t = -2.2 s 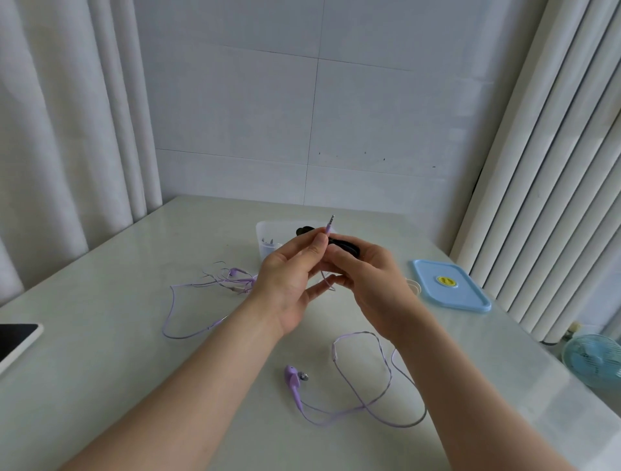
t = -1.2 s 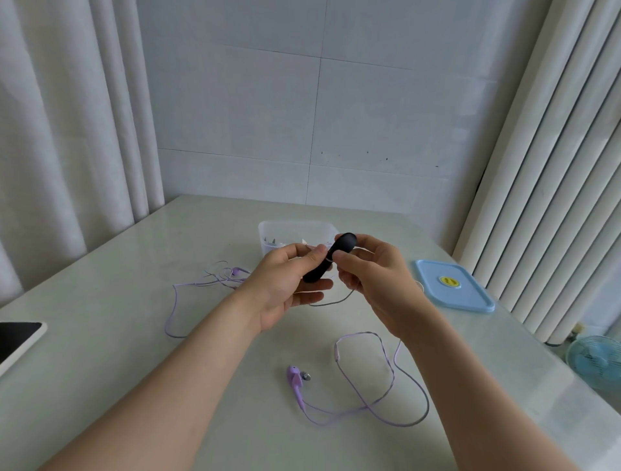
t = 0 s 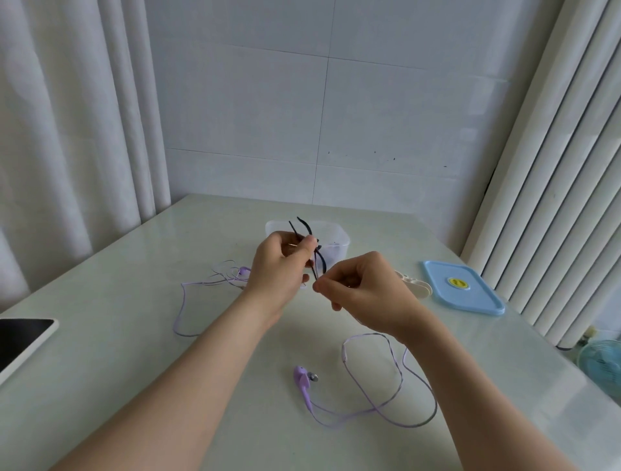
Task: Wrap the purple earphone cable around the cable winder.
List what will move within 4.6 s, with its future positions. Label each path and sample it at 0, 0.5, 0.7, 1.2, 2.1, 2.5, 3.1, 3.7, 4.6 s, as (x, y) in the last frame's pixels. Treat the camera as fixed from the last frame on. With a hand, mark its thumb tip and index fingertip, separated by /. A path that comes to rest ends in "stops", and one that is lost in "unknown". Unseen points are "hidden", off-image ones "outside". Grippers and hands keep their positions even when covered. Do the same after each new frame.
black cable winder: (311, 247) (335, 262) (335, 268) (348, 268) (330, 265) (345, 272) (313, 252) (341, 264) (341, 277)
purple earphones: (370, 385) (370, 386) (370, 386) (371, 384) (366, 379) (365, 379) (362, 377) (363, 374) (364, 370)
left hand: (310, 236)/(307, 243) (340, 254)/(336, 261) (339, 265)/(340, 269) (341, 267)/(350, 259) (330, 257)/(334, 255) (339, 271)/(346, 262) (308, 246)/(312, 247) (334, 264)/(340, 255) (337, 271)/(350, 264)
right hand: (324, 282)/(322, 295) (354, 249)/(343, 261) (355, 251)/(352, 264) (375, 239)/(376, 247) (355, 238)/(349, 254) (369, 248)/(366, 255) (331, 279)/(324, 296) (378, 263)/(366, 264) (366, 237)/(366, 255)

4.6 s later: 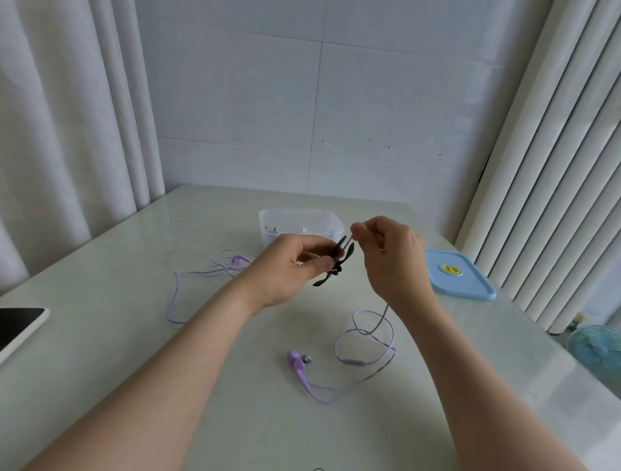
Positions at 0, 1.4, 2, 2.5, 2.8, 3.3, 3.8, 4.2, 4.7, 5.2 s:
black cable winder: (335, 263) (343, 264) (310, 233) (329, 255) (330, 266) (319, 232) (330, 257) (334, 243) (307, 241) (339, 257)
purple earphones: (357, 353) (356, 353) (354, 353) (354, 354) (353, 352) (352, 355) (372, 334) (382, 332) (367, 337) (373, 316)
left hand: (331, 257)/(343, 250) (339, 260)/(347, 253) (304, 227)/(308, 234) (334, 254)/(333, 246) (328, 264)/(337, 257) (315, 232)/(317, 231) (330, 255)/(334, 248) (325, 243)/(334, 235) (307, 235)/(306, 235) (333, 254)/(348, 248)
right hand: (360, 223)/(359, 240) (371, 221)/(365, 238) (320, 276)/(309, 288) (349, 237)/(341, 252) (349, 235)/(355, 236) (339, 266)/(327, 279) (363, 225)/(355, 241) (356, 239)/(352, 258) (327, 256)/(319, 278) (370, 222)/(362, 233)

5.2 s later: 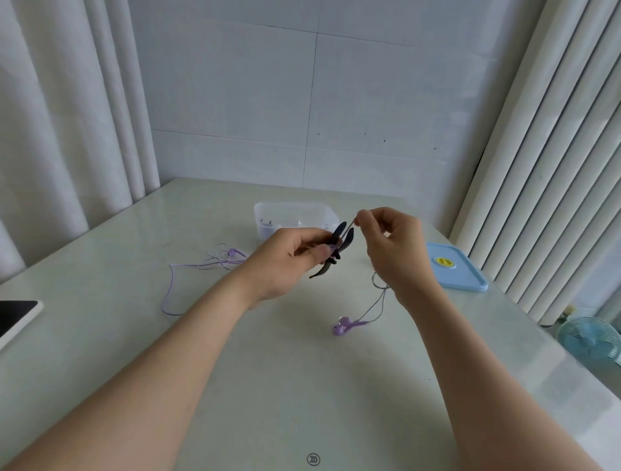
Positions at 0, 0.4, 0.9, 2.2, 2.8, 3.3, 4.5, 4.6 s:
black cable winder: (334, 250) (309, 223) (319, 250) (278, 214) (289, 216) (288, 217) (321, 230) (317, 226)
purple earphones: (367, 307) (370, 318) (369, 316) (285, 221) (296, 226) (292, 223) (320, 232) (316, 228)
left hand: (327, 246)/(342, 240) (302, 221)/(307, 221) (324, 243)/(327, 239) (265, 205)/(285, 211) (281, 206)/(288, 217) (282, 205)/(282, 212) (311, 219)/(326, 230) (306, 214)/(321, 225)
right hand: (364, 215)/(357, 225) (326, 259)/(318, 276) (346, 237)/(338, 246) (317, 268)/(312, 291) (338, 248)/(331, 239) (310, 255)/(306, 276) (353, 238)/(349, 253) (349, 248)/(326, 251)

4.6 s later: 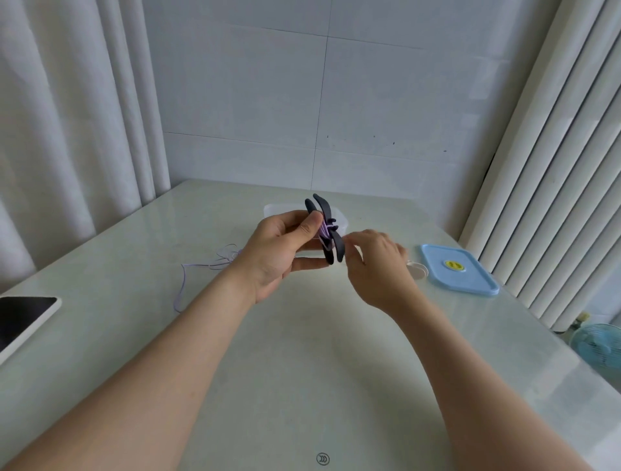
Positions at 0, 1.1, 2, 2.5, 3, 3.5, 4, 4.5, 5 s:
black cable winder: (327, 228) (317, 239) (323, 229) (312, 242) (326, 258) (341, 261) (324, 242) (351, 234) (340, 223)
purple earphones: (325, 230) (321, 243) (324, 232) (315, 251) (338, 249) (347, 255) (325, 245) (351, 233) (341, 224)
left hand: (316, 216)/(331, 228) (316, 230)/(317, 230) (315, 224)/(321, 224) (316, 236)/(308, 231) (334, 260)/(337, 250) (335, 267)/(346, 259) (318, 237)/(333, 240) (278, 235)/(291, 222) (273, 248)/(288, 234)
right hand: (358, 250)/(335, 253) (340, 232)/(332, 247) (342, 247)/(340, 260) (331, 259)/(327, 274) (351, 239)/(343, 243) (351, 223)/(352, 254) (348, 233)/(335, 226) (354, 245)/(351, 236) (337, 227)/(342, 226)

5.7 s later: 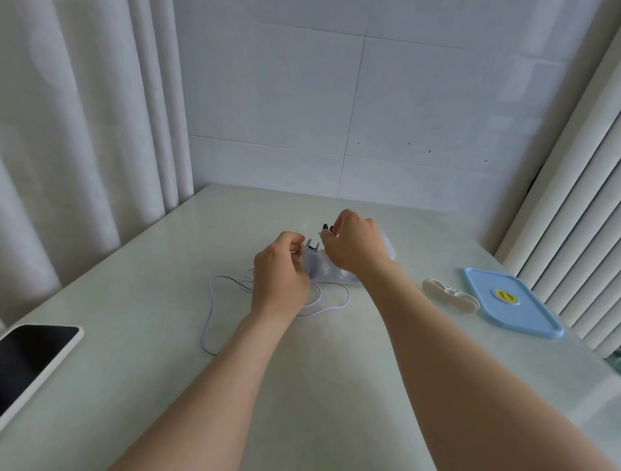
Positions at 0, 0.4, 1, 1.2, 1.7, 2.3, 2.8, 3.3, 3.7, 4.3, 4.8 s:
purple earphones: (236, 288) (236, 288) (236, 288) (236, 288) (236, 288) (292, 296) (318, 288) (343, 280) (339, 288) (345, 285) (347, 276)
white cable winder: (451, 295) (451, 295) (451, 295) (429, 296) (359, 300) (339, 342) (357, 356) stops
left hand: (284, 259)/(299, 240) (293, 259)/(305, 244) (348, 284)/(357, 283) (358, 298)/(370, 301) (286, 284)/(294, 270) (273, 283)/(297, 278) (291, 285)/(310, 294) (298, 266)/(299, 286) (289, 227)/(299, 254) (333, 271)/(358, 276) (305, 245)/(307, 265)
right hand: (331, 229)/(339, 231) (318, 240)/(323, 255) (416, 285)/(412, 281) (441, 307)/(439, 292) (353, 314)/(349, 297) (322, 318)/(318, 319) (366, 279)/(370, 304) (436, 238)/(430, 245) (432, 310)/(433, 308) (366, 270)/(354, 254) (410, 265)/(394, 255)

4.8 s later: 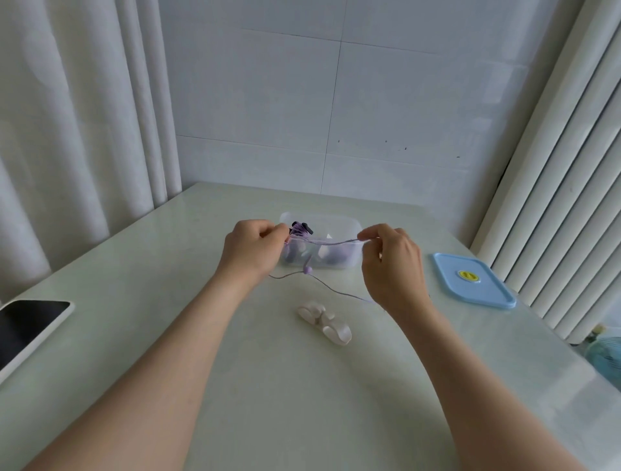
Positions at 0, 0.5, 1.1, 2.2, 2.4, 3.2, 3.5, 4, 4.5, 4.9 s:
purple earphones: (318, 254) (332, 255) (343, 263) (336, 263) (337, 263) (328, 270) (328, 271) (343, 259) (333, 258) (330, 254)
left hand: (280, 227)/(283, 246) (303, 230)/(283, 254) (309, 258)/(316, 269) (319, 256)/(303, 264) (328, 253)/(328, 257) (330, 244)/(322, 247) (315, 235)/(314, 247) (294, 251)/(299, 261) (304, 251)/(320, 258) (304, 268)/(309, 247)
right hand: (374, 243)/(361, 235) (423, 230)/(409, 231) (412, 234)/(389, 228) (401, 221)/(388, 223) (399, 219)/(388, 221) (339, 235)/(333, 233) (351, 238)/(347, 244) (399, 233)/(392, 226) (388, 230)/(388, 231) (389, 226)/(392, 226)

